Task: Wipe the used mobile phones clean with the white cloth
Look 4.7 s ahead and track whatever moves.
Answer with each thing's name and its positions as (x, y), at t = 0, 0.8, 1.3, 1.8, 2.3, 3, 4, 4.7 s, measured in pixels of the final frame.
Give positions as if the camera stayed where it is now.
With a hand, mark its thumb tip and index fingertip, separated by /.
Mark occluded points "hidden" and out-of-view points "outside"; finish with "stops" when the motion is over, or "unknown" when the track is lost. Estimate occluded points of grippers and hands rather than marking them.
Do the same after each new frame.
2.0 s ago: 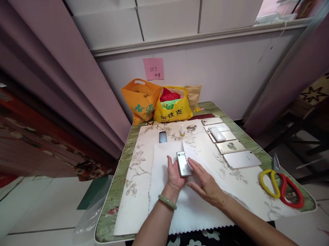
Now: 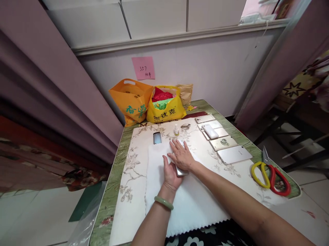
small silver phone: (180, 169) (182, 171) (180, 164) (180, 163) (178, 168) (180, 163) (188, 164) (176, 153)
white cloth with zigzag edge: (183, 189) (185, 188) (186, 188) (186, 187) (188, 189) (186, 185) stops
left hand: (166, 154)/(178, 148) (165, 155)/(179, 148) (165, 155)/(179, 151) (168, 155)/(181, 151) (169, 155)/(179, 151) (169, 154)/(180, 151) (187, 154)/(186, 149) (172, 148)/(173, 147)
right hand: (168, 154)/(170, 143) (165, 158)/(166, 144) (192, 150)/(192, 143) (191, 153)/(188, 151) (176, 163)/(171, 152) (185, 158)/(183, 155) (189, 148)/(188, 147) (189, 153)/(187, 153)

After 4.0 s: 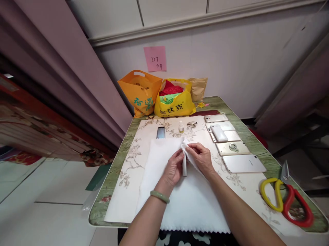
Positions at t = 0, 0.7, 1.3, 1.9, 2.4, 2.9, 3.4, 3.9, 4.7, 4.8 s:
small silver phone: (185, 165) (175, 151) (188, 165) (190, 162) (178, 157) (184, 163) (179, 153) (180, 155) (184, 163) (186, 164)
left hand: (185, 155)/(186, 149) (171, 145)/(172, 145) (190, 154)/(190, 152) (199, 167)/(193, 158) (171, 149)/(178, 149) (182, 153)/(184, 154) (175, 149)/(174, 148) (180, 150)/(179, 150) (188, 161)/(185, 153) (188, 161)/(185, 156)
right hand: (188, 148)/(188, 147) (187, 154)/(186, 154) (193, 148)/(191, 147) (192, 150)/(191, 150) (192, 151)/(191, 151) (189, 153)/(188, 152) (193, 152)/(192, 152) (191, 152)/(188, 150) (192, 150)/(192, 157) (192, 150)/(196, 158)

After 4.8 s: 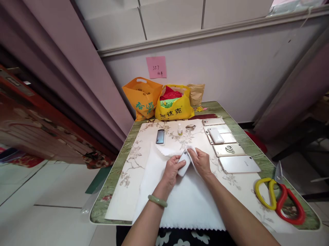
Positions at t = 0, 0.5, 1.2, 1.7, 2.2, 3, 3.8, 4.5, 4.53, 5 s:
small silver phone: (184, 164) (173, 163) (176, 160) (173, 161) (173, 161) (173, 159) (175, 157) (175, 158) stops
white cloth with zigzag edge: (180, 186) (176, 186) (175, 187) stops
left hand: (185, 161)/(182, 156) (173, 155)/(176, 152) (162, 153)/(177, 150) (164, 152)/(177, 150) (164, 153)/(176, 152) (168, 152)/(176, 150) (172, 155)/(176, 154) (175, 157)/(177, 152) (175, 156)/(177, 152) (165, 153)/(178, 154)
right hand: (189, 150)/(193, 158) (181, 159)/(178, 149) (174, 172)/(178, 153) (172, 163)/(175, 149) (171, 184)/(169, 162) (173, 178)/(175, 158) (172, 179)/(176, 159) (174, 167)/(177, 151) (174, 165)/(177, 150) (172, 184)/(175, 161)

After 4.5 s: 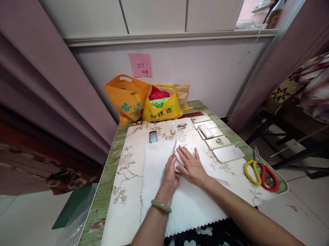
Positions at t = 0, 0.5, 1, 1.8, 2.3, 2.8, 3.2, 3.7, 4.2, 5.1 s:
left hand: (177, 157)/(177, 153) (166, 155)/(178, 154) (165, 155)/(178, 151) (166, 157)/(176, 154) (165, 155)/(178, 151) (166, 154)/(178, 151) (164, 156)/(177, 154) (166, 154)/(177, 151) stops
right hand: (177, 166)/(177, 150) (178, 186)/(177, 161) (179, 167)/(179, 148) (171, 174)/(173, 154) (174, 164)/(175, 148) (174, 166)/(173, 150) (176, 182)/(175, 160) (179, 180)/(179, 157) (179, 167)/(178, 150) (177, 190)/(174, 164)

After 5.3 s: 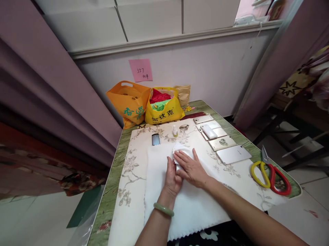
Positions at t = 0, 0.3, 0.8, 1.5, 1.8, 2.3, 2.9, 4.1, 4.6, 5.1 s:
small silver phone: (181, 162) (181, 163) (179, 160) (174, 158) (185, 158) (186, 156) (190, 152) (187, 157) (185, 149) (196, 154)
white cloth with zigzag edge: (182, 191) (184, 191) (183, 191) (187, 187) (187, 187) (188, 187) (187, 188) (188, 188) (184, 188) (187, 187)
left hand: (172, 157)/(180, 155) (177, 158)/(180, 154) (176, 158)/(178, 154) (184, 162)/(178, 157) (187, 156)/(186, 155) (187, 152)/(186, 159) (190, 154)/(189, 156) (188, 146)/(182, 148) (179, 145)/(180, 148) (199, 161)/(194, 163)
right hand: (176, 172)/(173, 156) (181, 156)/(177, 146) (187, 155)/(183, 150) (189, 148)/(185, 150) (187, 151)/(187, 155) (188, 150)/(190, 158) (201, 140)/(196, 148) (188, 153)/(191, 159) (197, 143)/(193, 150) (204, 139)/(199, 146)

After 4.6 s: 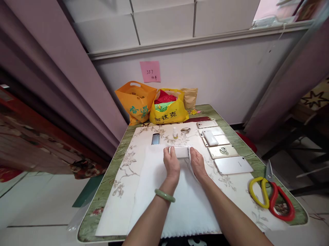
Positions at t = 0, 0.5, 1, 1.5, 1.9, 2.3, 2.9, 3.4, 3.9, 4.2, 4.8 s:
small silver phone: (180, 152) (191, 159) (186, 150) (177, 163) (179, 156) (188, 159) (173, 158) (176, 166) (169, 170) (166, 170) (170, 167)
left hand: (174, 148)/(175, 151) (191, 167)/(187, 168) (189, 157)/(184, 160) (178, 156)/(175, 157) (175, 154)/(174, 157) (190, 164)/(185, 167) (171, 160)/(170, 164) (173, 164)/(174, 170) (167, 165)/(171, 169) (161, 162)/(170, 166) (161, 162)/(170, 167)
right hand: (193, 148)/(189, 154) (201, 145)/(195, 151) (189, 151)/(186, 156) (181, 160)/(182, 165) (191, 150)/(188, 156) (193, 148)/(191, 155) (194, 148)/(195, 157) (185, 151)/(182, 156) (171, 170)/(173, 154) (168, 187)/(170, 163) (166, 190)/(169, 165)

